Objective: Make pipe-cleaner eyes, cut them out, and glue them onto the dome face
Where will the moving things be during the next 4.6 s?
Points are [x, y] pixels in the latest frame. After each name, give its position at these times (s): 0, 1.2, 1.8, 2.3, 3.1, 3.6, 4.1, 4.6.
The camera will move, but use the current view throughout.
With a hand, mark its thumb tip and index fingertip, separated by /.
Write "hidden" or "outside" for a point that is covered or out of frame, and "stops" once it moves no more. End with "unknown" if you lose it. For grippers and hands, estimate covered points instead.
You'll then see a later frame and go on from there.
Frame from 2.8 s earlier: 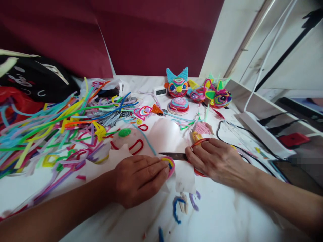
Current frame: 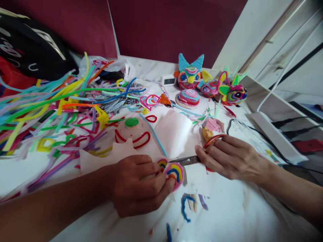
orange-handled scissors: [199, 159] [199, 162] [200, 165] [201, 165] [279, 234] [304, 169] [276, 154] [262, 160]
rainbow pipe-cleaner eye: [174, 175] [175, 178] [175, 180] [176, 189] [209, 227] [234, 161] [255, 110] [237, 96]
rainbow pipe-cleaner eye: [161, 165] [162, 166] [163, 167] [165, 167] [165, 170] [162, 174] stops
white paper sheet: [150, 149] [151, 151] [151, 152] [153, 153] [161, 151] [143, 180] stops
left hand: [163, 188]/[171, 188] [165, 191]/[172, 191] [165, 193]/[171, 193] [167, 195]/[174, 201] [182, 223]/outside [250, 182]/[221, 135] [288, 110]/[254, 112] [273, 91]/[241, 100]
right hand: [203, 155]/[197, 150] [201, 163]/[197, 155] [202, 164]/[198, 159] [202, 166]/[199, 158] outside/[229, 190] [276, 189]/[257, 140] [251, 146]/[244, 134] [246, 166]/[221, 149]

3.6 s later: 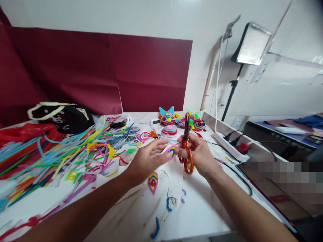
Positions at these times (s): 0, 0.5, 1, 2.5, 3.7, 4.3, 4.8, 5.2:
orange-handled scissors: [188, 148] [194, 149] [187, 152] [187, 159] [187, 161] [186, 156] [194, 152] [198, 148]
rainbow pipe-cleaner eye: [171, 151] [173, 133] [164, 130] [167, 134] [168, 136] [167, 140] [170, 151] [176, 145]
left hand: [171, 154]/[169, 144] [177, 131]/[177, 133] [168, 128]/[169, 131] [173, 134]/[172, 137] [174, 135]/[173, 139] [174, 138]/[171, 143] [177, 154]/[179, 147] [178, 145]/[174, 133]
right hand: [174, 153]/[180, 143] [182, 146]/[184, 143] [177, 153]/[176, 153] [182, 151]/[176, 161] [181, 153]/[182, 168] [182, 151]/[176, 155] [179, 152]/[182, 147] [184, 145]/[189, 142]

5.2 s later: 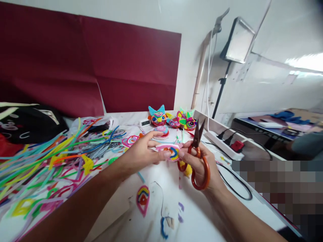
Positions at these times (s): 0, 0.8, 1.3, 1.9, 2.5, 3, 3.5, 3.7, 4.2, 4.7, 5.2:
orange-handled scissors: [196, 155] [191, 159] [193, 157] [191, 159] [183, 170] [183, 170] [183, 171] [184, 172] [183, 172] stops
rainbow pipe-cleaner eye: [169, 152] [165, 146] [168, 148] [167, 153] [153, 144] [154, 146] [155, 146] [155, 146] [154, 147] [152, 148] [151, 148]
left hand: [173, 153]/[165, 136] [172, 145]/[172, 150] [177, 149]/[171, 153] [172, 148]/[170, 153] [157, 137]/[158, 140] [159, 138]/[159, 143] [158, 139]/[159, 144] [158, 138]/[159, 144] [157, 139]/[158, 145] [157, 140]/[156, 145] [157, 140]/[156, 146]
right hand: [179, 152]/[184, 146] [171, 159]/[179, 150] [173, 160]/[180, 148] [170, 160]/[178, 150] [167, 172]/[169, 170] [168, 174]/[168, 175] [166, 174]/[173, 178] [166, 176]/[174, 179] [164, 178]/[176, 181] [162, 179]/[183, 181] [161, 180]/[181, 180]

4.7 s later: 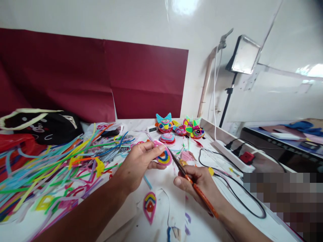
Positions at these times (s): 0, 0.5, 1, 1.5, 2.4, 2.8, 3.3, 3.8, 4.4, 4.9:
rainbow pipe-cleaner eye: [162, 155] [161, 155] [162, 156] [161, 159] [161, 162] [161, 164] [161, 166] [161, 168] stops
left hand: [167, 147]/[166, 152] [167, 147]/[165, 152] [168, 150]/[166, 155] [171, 153]/[167, 157] [171, 155]/[167, 162] [173, 159]/[166, 167] [172, 164]/[165, 169] [170, 163]/[165, 170] [171, 165]/[165, 173] [171, 167]/[164, 173]
right hand: [171, 185]/[190, 189] [170, 186]/[188, 188] [171, 186]/[189, 188] [171, 186]/[188, 188] [173, 187]/[186, 188] [172, 188]/[190, 189] [172, 191]/[187, 189] [172, 191]/[188, 190] [176, 186]/[185, 193] [175, 190]/[189, 193]

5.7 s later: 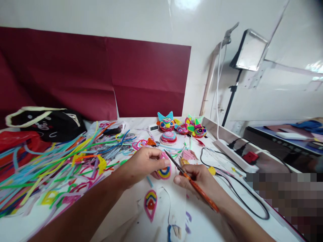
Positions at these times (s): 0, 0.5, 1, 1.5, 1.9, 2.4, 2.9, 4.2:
orange-handled scissors: [191, 180] [192, 174] [195, 180] [196, 200] [196, 200] [196, 200] [196, 200] [196, 189]
rainbow pipe-cleaner eye: [163, 167] [162, 167] [160, 178] [163, 181] [166, 184] [193, 216] [198, 231] [198, 231]
white paper sheet: [133, 205] [133, 205] [133, 205] [133, 205] [133, 205] [133, 205] [132, 215] [135, 210]
light blue pipe cleaner: [148, 180] hidden hidden hidden hidden hidden hidden [149, 167]
left hand: [174, 164]/[166, 170] [169, 158]/[165, 162] [168, 168]/[160, 173] [166, 169]/[164, 173] [165, 173]/[163, 176] [158, 179]/[157, 179] [151, 194]/[153, 188] [151, 170]/[153, 168]
right hand: [172, 184]/[191, 185] [183, 177]/[188, 171] [197, 181]/[194, 179] [179, 187]/[179, 184] [168, 181]/[176, 189] [194, 209]/[209, 222] [203, 200]/[199, 201] [203, 196]/[205, 192]

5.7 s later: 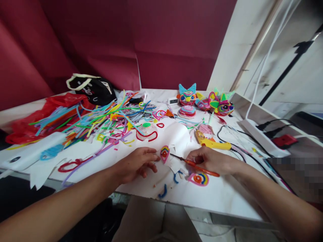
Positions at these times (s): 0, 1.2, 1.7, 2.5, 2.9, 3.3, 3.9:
orange-handled scissors: [193, 164] [194, 164] [198, 156] [196, 149] [192, 147] [187, 150] [185, 152]
rainbow pipe-cleaner eye: [165, 154] [163, 147] [166, 150] stops
white paper sheet: [146, 148] [148, 144] [145, 146] [146, 142] [145, 140] [145, 138] [144, 136]
left hand: [160, 157]/[158, 153] [163, 147]/[158, 143] [164, 150]/[160, 142] [164, 150]/[167, 145] [163, 149]/[166, 144] stops
right hand: [192, 171]/[192, 171] [192, 174]/[192, 171] [200, 167]/[195, 162] [188, 150]/[194, 157] [183, 146]/[189, 155] [179, 147]/[183, 156] [177, 148]/[181, 157]

